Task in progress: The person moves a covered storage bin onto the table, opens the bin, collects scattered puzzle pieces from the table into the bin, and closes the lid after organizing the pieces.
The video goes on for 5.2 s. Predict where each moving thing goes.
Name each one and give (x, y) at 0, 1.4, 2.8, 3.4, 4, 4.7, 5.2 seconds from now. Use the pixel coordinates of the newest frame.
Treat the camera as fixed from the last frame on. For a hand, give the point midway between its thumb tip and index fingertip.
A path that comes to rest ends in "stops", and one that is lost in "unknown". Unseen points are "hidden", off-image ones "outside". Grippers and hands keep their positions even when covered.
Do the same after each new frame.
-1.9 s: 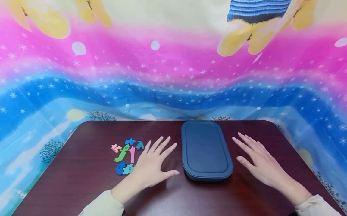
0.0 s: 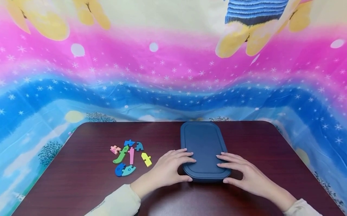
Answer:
left hand: (196, 172) (196, 175) (188, 146) (186, 140) (185, 138) (186, 142) (187, 146)
right hand: (222, 174) (223, 175) (224, 146) (225, 138) (225, 136) (225, 140) (224, 146)

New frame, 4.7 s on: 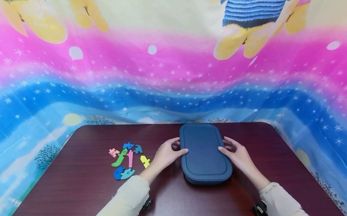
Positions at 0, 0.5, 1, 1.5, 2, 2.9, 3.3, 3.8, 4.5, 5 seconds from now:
dark blue bin lid: (204, 152) (205, 152) (205, 152) (205, 152) (205, 150) (209, 149) (213, 148) (222, 148) (237, 150) (247, 152)
left hand: (185, 144) (186, 148) (186, 150) (187, 149) (186, 147) (189, 145) (193, 144) (200, 144) (218, 146) (229, 149)
right hand: (224, 142) (223, 147) (222, 148) (223, 148) (225, 146) (230, 142) (234, 143) (242, 143) (258, 147) (271, 149)

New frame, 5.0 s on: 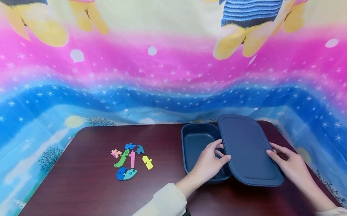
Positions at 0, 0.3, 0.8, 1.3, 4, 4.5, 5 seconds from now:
dark blue bin lid: (248, 150) (257, 150) (264, 153) (269, 157) (271, 168) stops
left hand: (230, 148) (239, 148) (247, 152) (255, 159) unknown
right hand: (271, 147) (280, 148) (287, 149) (294, 154) (292, 165) stops

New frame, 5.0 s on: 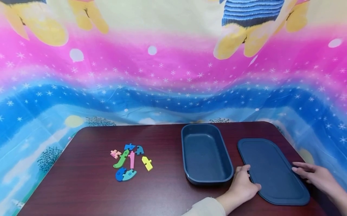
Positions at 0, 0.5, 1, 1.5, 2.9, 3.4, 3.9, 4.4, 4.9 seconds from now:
right hand: (295, 166) (299, 164) (293, 158) (282, 151) (251, 143) (242, 143) (238, 142) (235, 141) (232, 138)

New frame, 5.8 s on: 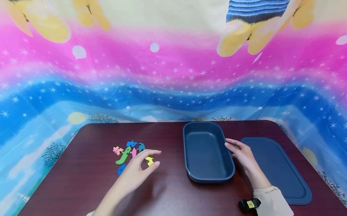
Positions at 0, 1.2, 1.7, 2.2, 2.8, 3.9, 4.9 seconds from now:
teal puzzle piece: (132, 172) (132, 172) (132, 172) (132, 171) (133, 170) (146, 163) (154, 158)
left hand: (163, 159) (141, 170) (136, 170) (135, 172) (136, 171) (147, 164) (155, 160)

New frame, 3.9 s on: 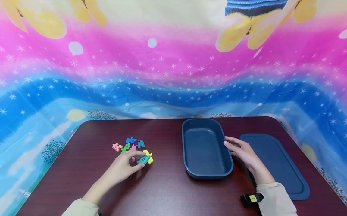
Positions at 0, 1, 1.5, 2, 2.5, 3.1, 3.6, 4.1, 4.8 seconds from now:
teal puzzle piece: (144, 160) (152, 155) (157, 153) (164, 152) (171, 152) (180, 152) (190, 153) (192, 158) (193, 162)
left hand: (146, 161) (154, 157) (159, 155) (166, 154) (174, 154) (183, 153) (193, 155) (196, 159) (197, 164)

